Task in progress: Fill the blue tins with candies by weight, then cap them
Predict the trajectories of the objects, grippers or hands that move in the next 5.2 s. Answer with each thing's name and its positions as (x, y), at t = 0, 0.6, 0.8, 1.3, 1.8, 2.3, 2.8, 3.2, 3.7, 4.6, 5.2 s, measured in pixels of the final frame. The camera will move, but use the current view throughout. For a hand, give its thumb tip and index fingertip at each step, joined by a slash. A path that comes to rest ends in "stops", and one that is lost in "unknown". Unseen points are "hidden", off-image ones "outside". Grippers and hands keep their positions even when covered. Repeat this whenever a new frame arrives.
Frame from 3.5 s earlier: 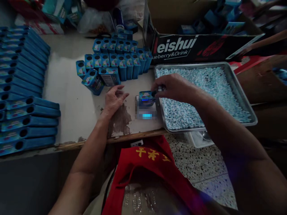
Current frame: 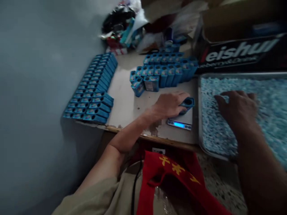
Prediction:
blue candy tin: (186, 105) (103, 92) (104, 96) (105, 94) (106, 88) stops
blue candy tin: (138, 87) (138, 87) (138, 87) (138, 93) (181, 105) (186, 104) stops
left hand: (180, 107)/(184, 100) (107, 89)/(107, 85) (110, 96)/(111, 88) (110, 97)/(112, 90) (112, 91)/(110, 85) (137, 104)/(139, 100) (150, 108)/(155, 103) (160, 104)/(164, 100) (160, 104)/(163, 101) stops
right hand: (215, 98)/(214, 97) (190, 95)/(189, 93) (153, 89)/(152, 87) (142, 92)/(145, 91) (190, 106)/(191, 104) (210, 126)/(206, 115) (226, 118)/(223, 120) (228, 119)/(221, 119) (207, 101)/(200, 100) (203, 99)/(196, 98) (214, 105)/(214, 104)

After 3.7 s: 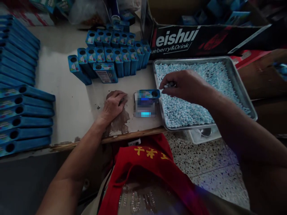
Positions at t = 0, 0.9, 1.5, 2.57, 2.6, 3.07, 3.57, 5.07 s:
blue candy tin: (148, 97) (148, 97) (148, 97) (148, 97) (148, 97) outside hidden (25, 84)
left hand: (125, 100)/(127, 96) (127, 99)/(129, 97) (127, 99)/(129, 97) (149, 103)/(146, 91) (151, 105)/(151, 93) (20, 61)/outside unknown
right hand: (165, 91)/(159, 91) (162, 90)/(157, 90) (170, 94)/(169, 92) (170, 87)/(171, 89) (171, 87)/(172, 89) (166, 91)/(168, 94) (165, 91)/(166, 92) (176, 112)/(171, 107)

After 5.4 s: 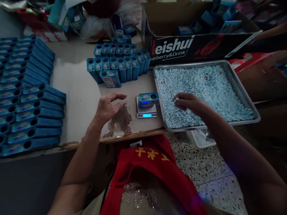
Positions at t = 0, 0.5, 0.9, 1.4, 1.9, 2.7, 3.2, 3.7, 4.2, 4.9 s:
blue candy tin: (148, 100) (148, 100) (148, 100) (148, 100) (148, 100) (148, 100) (133, 95) (50, 86) (56, 93) (51, 92)
blue candy tin: (110, 78) (110, 78) (110, 78) (110, 78) (110, 78) (110, 78) (110, 78) (110, 78) (107, 83) (120, 92)
left hand: (128, 102)/(125, 97) (134, 101)/(133, 94) (134, 102)/(133, 96) (130, 104)/(129, 96) (132, 104)/(132, 97) (136, 105)/(135, 95) (130, 100)/(130, 91) (54, 84)/(50, 79) (62, 96)/(55, 83) (70, 89)/(56, 80)
right hand: (174, 104)/(173, 103) (169, 104)/(173, 105) (155, 96)/(156, 96) (151, 98)/(150, 96) (149, 98)/(150, 95) (173, 99)/(172, 99) (175, 99)/(175, 99) (173, 98)/(171, 96) (112, 81)/(113, 82) (126, 89)/(125, 91)

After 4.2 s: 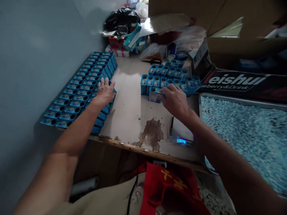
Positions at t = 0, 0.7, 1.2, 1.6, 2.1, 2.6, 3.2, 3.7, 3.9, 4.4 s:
blue candy tin: (112, 91) (111, 90) (110, 82) stops
blue candy tin: (156, 95) (165, 106) (188, 121) (190, 120) stops
left hand: (115, 94)/(114, 83) (123, 91)/(117, 82) (188, 130)/(188, 113) (198, 128)/(184, 113) (174, 116)/(168, 105) (180, 116)/(174, 107) (185, 118)/(177, 109) (174, 110)/(169, 107) (169, 108)/(163, 106) (165, 113)/(165, 109)
right hand: (161, 94)/(160, 95) (172, 105)/(168, 106) (205, 125)/(191, 124) (233, 131)/(229, 129) (212, 126)/(215, 119) (217, 142)/(216, 140) (222, 138)/(228, 140) (210, 124)/(220, 126) (204, 122)/(211, 122) (197, 112)/(201, 115)

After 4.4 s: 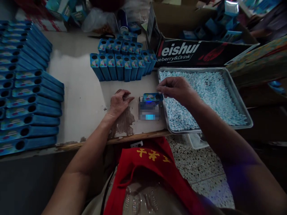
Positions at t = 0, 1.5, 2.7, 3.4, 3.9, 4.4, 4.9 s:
right hand: (153, 89)/(158, 91) (168, 90)/(170, 91) (166, 92)/(169, 93) (166, 91)/(169, 92) (165, 93)/(165, 94) (176, 88)/(173, 87) (166, 92)/(162, 88)

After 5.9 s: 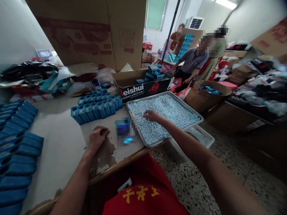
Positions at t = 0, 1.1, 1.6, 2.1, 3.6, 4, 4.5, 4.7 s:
left hand: (109, 131)/(108, 131) (112, 132)/(111, 131) (112, 132)/(112, 131) (110, 132)/(111, 131) (111, 127)/(109, 124) (120, 128)/(123, 120) unknown
right hand: (142, 117)/(145, 118) (145, 123)/(146, 121) (134, 122)/(135, 117) (136, 121)/(139, 118) (134, 119)/(136, 117) (135, 121)/(137, 119) (123, 115)/(126, 115) (112, 109)/(117, 110)

